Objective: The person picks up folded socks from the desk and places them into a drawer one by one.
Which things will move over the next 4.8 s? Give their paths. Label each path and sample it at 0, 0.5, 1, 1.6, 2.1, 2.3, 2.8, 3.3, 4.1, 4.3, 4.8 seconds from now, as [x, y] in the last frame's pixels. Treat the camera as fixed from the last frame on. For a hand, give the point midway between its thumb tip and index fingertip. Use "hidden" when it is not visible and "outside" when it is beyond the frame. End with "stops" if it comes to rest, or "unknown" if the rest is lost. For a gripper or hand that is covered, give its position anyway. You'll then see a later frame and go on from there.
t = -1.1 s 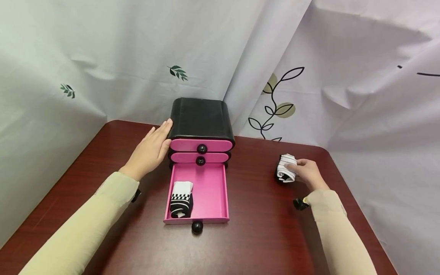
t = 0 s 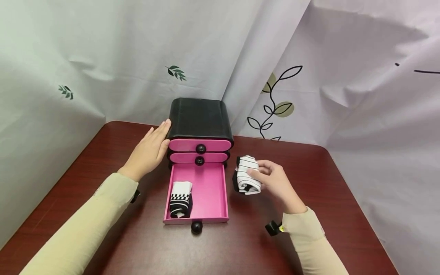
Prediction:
white striped folded socks: [247, 175] [223, 184] [210, 190] [210, 192] [212, 193] [207, 187] stops
pink drawer with black knob: [197, 195] [197, 195] [197, 195] [197, 195] [197, 195] [197, 195] [197, 195] [196, 194] [198, 182] [198, 178] [197, 177]
right hand: [247, 170] [220, 178] [208, 183] [210, 187] [213, 191] [207, 196] [197, 227] [196, 237] [198, 211] [196, 206] [195, 203]

